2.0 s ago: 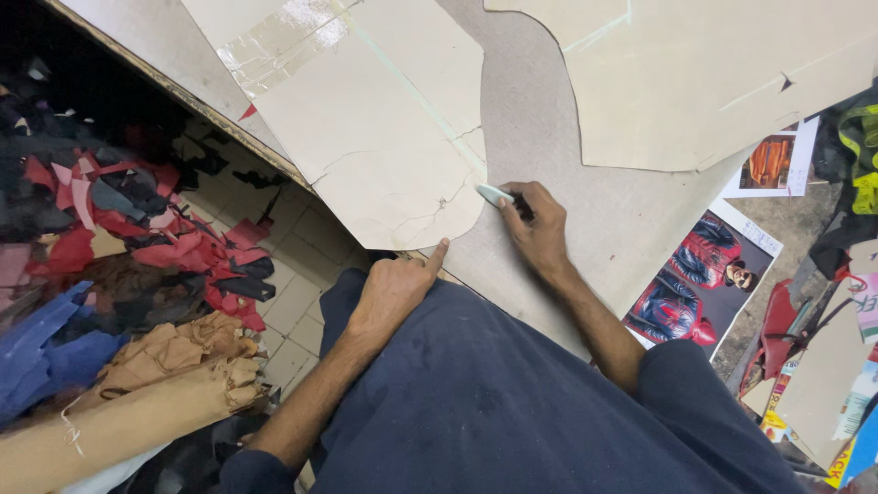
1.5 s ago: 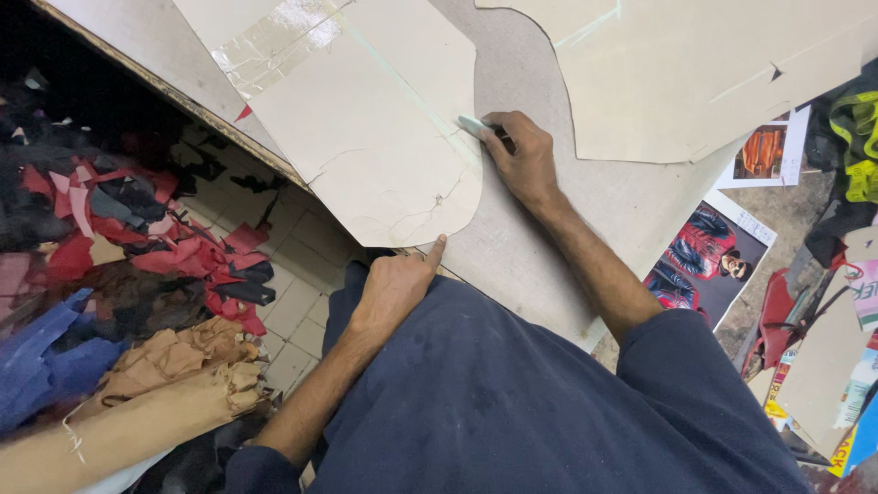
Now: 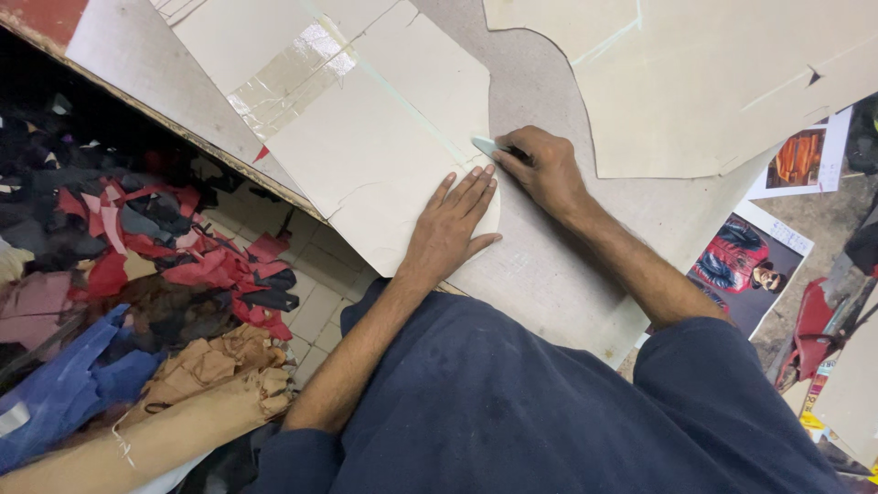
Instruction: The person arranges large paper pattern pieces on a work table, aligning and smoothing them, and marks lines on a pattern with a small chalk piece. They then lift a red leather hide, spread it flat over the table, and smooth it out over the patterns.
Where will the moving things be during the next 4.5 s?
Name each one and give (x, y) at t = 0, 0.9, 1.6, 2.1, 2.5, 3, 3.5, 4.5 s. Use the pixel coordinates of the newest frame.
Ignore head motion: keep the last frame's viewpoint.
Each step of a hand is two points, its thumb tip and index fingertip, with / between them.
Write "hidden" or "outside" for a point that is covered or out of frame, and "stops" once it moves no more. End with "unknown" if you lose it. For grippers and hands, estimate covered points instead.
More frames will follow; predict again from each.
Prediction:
pale blue tailor's chalk: (484, 144) (392, 75) outside outside (412, 85) (500, 154) (424, 89) outside
taped paper sleeve pattern: (327, 66) (327, 66) (327, 66) (327, 66) (327, 66) (327, 66) (312, 61) (267, 61)
left hand: (501, 242)/(492, 182) (500, 238)/(488, 191) (499, 238)/(488, 185) (499, 236)/(491, 177) (498, 235)/(486, 181) (487, 230)/(482, 185) (451, 232)/(446, 189) (417, 249)/(426, 210)
right hand: (498, 155)/(501, 142) (404, 86)/(411, 78) outside outside (425, 93)/(428, 81) (512, 161)/(519, 153) (428, 99)/(427, 75) outside

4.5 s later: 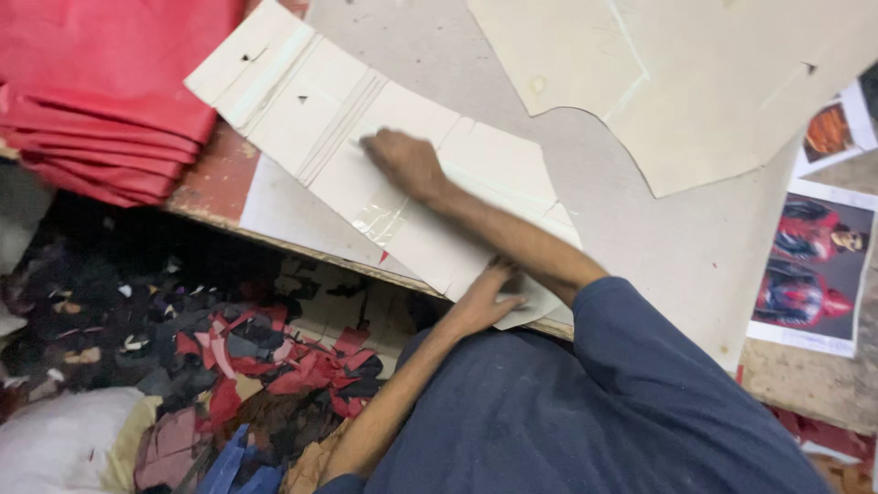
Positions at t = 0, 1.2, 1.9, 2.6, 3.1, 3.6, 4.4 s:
pale blue tailor's chalk: (358, 143) (723, 291) hidden hidden hidden hidden (720, 292)
taped paper sleeve pattern: (387, 189) (493, 170) (485, 168) (474, 181) (497, 182) stops
large paper jacket body pattern with chalk lines: (645, 34) (645, 34) (656, 15) (668, 10) (676, 6) (652, 15) (660, 9)
left hand: (526, 301)/(521, 266) (672, 301)/(674, 287) (471, 148)/(446, 97) (425, 152)/(429, 116) (600, 52)/(591, 53) (562, 29)/(520, 9) (577, 38)/(578, 24)
right hand: (366, 151)/(363, 142) (713, 302)/(753, 288) (740, 164)/(776, 160) unknown

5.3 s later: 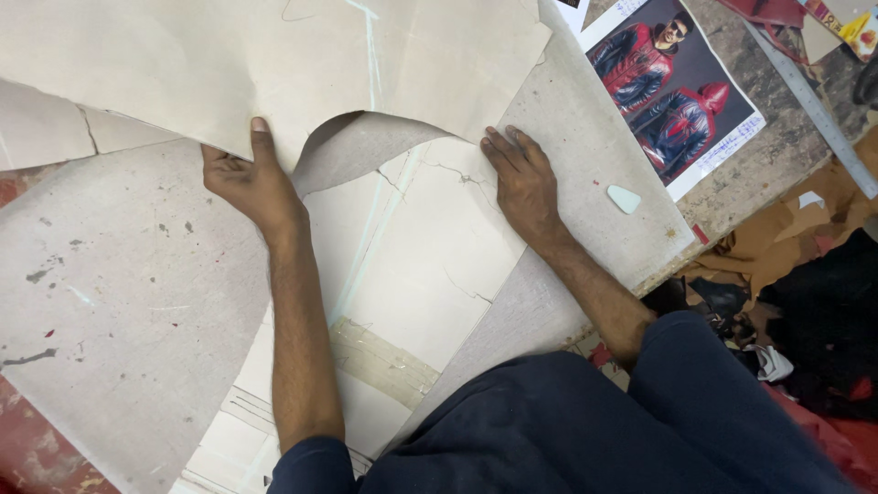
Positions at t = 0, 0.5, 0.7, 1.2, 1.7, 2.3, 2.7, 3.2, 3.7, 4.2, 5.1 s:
large paper jacket body pattern with chalk lines: (295, 16) (291, 19) (286, 23) (284, 33) (273, 42) (250, 56) (240, 69) (235, 73) (232, 86) (229, 93) (238, 88)
left hand: (259, 122)/(246, 113) (265, 143)/(256, 138) (269, 154)/(259, 148) (280, 165)/(271, 162) (298, 191)/(291, 190) (307, 214)/(304, 212) (314, 222)/(305, 219) (315, 225)/(309, 221) (320, 227)/(315, 224) (318, 222)/(313, 223) (313, 214)/(302, 213)
right hand: (503, 160)/(487, 142) (503, 163)/(478, 130) (496, 161)/(460, 125) (480, 156)/(456, 125) (476, 151)/(437, 115) (463, 161)/(420, 129) (460, 164)/(407, 141) (460, 163)/(397, 148) (458, 164)/(396, 146) (455, 163)/(394, 145) (549, 310)/(547, 275)

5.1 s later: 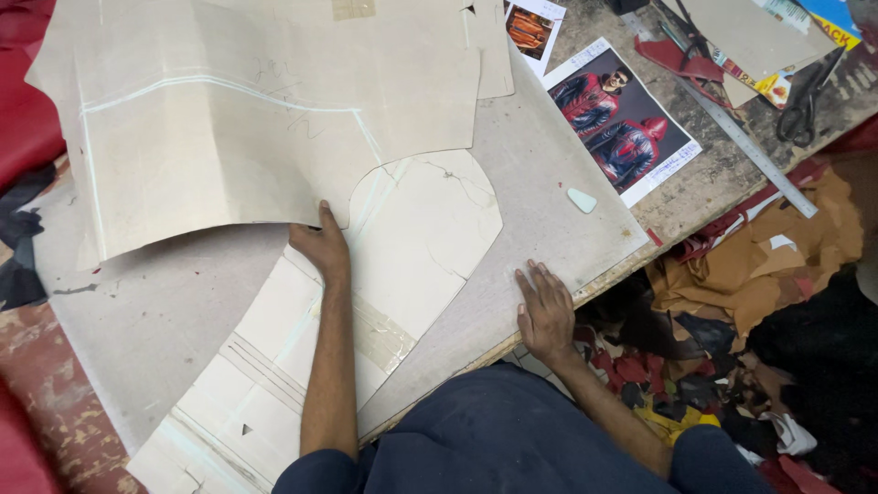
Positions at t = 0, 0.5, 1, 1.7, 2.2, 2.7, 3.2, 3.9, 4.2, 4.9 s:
large paper jacket body pattern with chalk lines: (281, 99) (277, 99) (280, 99) (283, 98) (277, 98) (282, 98) (291, 112) (288, 118) (286, 119) (283, 107)
left hand: (324, 203)/(315, 203) (324, 202)/(313, 201) (323, 196)/(306, 197) (319, 199)/(300, 197) (317, 204)/(299, 201) (316, 205)/(297, 204) (306, 215)/(275, 223) (288, 227)/(256, 238) (289, 231)/(256, 235) (309, 213)/(282, 212)
right hand: (523, 304)/(521, 270) (524, 304)/(520, 271) (547, 280)/(544, 260) (549, 264)/(535, 257) (542, 263)/(529, 254) (540, 264)/(528, 256) (542, 268)/(530, 261) (533, 273)/(523, 263) (532, 274)/(523, 264) (540, 269)/(529, 261)

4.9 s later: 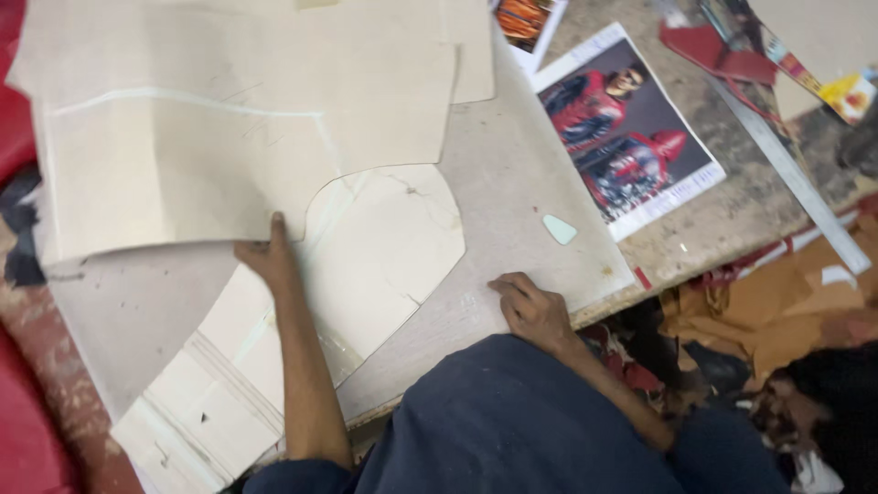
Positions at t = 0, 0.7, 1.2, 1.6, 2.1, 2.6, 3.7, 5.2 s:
pale blue tailor's chalk: (560, 228) (562, 223) (568, 223) (521, 206) (426, 180) (429, 181) (438, 249) (441, 272)
large paper jacket body pattern with chalk lines: (244, 107) (254, 107) (314, 123) (325, 153) (332, 156) stops
left hand: (277, 215)/(253, 212) (281, 203)/(258, 206) (343, 237)/(323, 237) (349, 260)/(265, 276) (443, 247)/(407, 224) (444, 247)/(409, 224) (428, 249)/(409, 226) (426, 250)/(408, 227)
right hand: (508, 296)/(496, 285) (566, 235)/(574, 213) (574, 231)/(581, 205) (531, 210)/(528, 188) (438, 180)/(429, 166) (435, 179)/(434, 168) (444, 250)/(446, 239) (450, 271)/(451, 262)

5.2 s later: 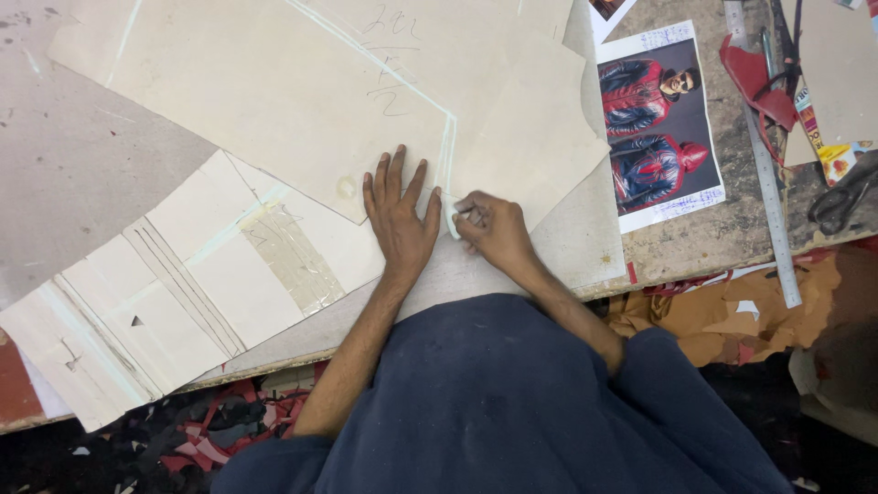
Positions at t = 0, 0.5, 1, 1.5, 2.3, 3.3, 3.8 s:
pale blue tailor's chalk: (451, 220) (464, 248) (464, 248) (464, 248) (464, 248) (528, 252) (598, 229)
left hand: (435, 193)/(424, 164) (407, 199)/(423, 162) (407, 198)/(422, 162) (406, 201)/(419, 163) (400, 198)/(412, 168) (396, 190)/(395, 160) (400, 192)/(398, 162)
right hand: (456, 221)/(457, 213) (486, 161)/(447, 133) (474, 166)/(432, 149) (469, 168)/(434, 145) (455, 178)/(430, 148) (531, 264)/(530, 248) (523, 264)/(521, 251)

